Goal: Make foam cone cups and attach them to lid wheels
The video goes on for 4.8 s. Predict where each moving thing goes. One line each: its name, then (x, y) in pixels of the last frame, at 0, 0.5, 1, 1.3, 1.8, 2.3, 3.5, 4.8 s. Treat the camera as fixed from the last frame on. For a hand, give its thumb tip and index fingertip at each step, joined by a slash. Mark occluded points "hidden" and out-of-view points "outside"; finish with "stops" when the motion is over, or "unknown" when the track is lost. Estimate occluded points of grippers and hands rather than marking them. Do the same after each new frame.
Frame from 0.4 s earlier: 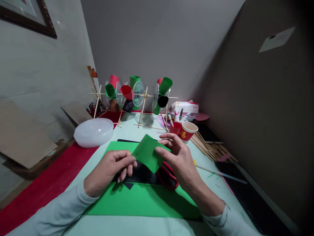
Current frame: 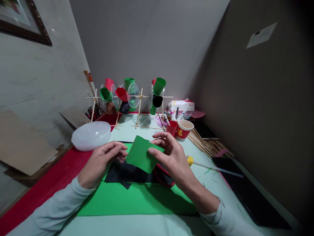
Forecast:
small green foam piece: (144, 154) (134, 167) (130, 160) (125, 155) (137, 151) (133, 167) (135, 166) hidden
left hand: (127, 147)/(127, 150) (131, 160)/(129, 160) (109, 170)/(130, 164) (114, 170)/(130, 165) (137, 174)/(145, 162) (132, 157)/(130, 157) (135, 160)/(136, 151) unknown
right hand: (149, 149)/(154, 138) (137, 166)/(142, 153) (144, 156)/(147, 147) (144, 160)/(140, 149) (144, 154)/(145, 146) (139, 163)/(140, 150) (141, 159)/(146, 147) (156, 146)/(156, 141)

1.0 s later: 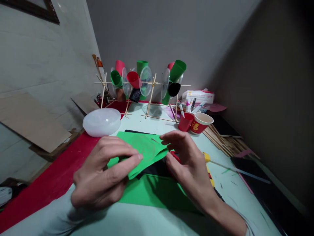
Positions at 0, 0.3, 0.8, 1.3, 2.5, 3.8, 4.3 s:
small green foam piece: (146, 153) (140, 147) (152, 143) (148, 160) (149, 159) hidden (140, 154)
left hand: (123, 162)/(149, 159) (128, 162)/(146, 159) (151, 168)/(163, 157) (147, 149)/(143, 148) (150, 154)/(150, 143) unknown
right hand: (161, 150)/(164, 140) (163, 155)/(157, 142) (161, 148)/(160, 139) (154, 157)/(155, 142) (156, 153)/(161, 140) (177, 140)/(176, 135) (183, 169)/(180, 166)

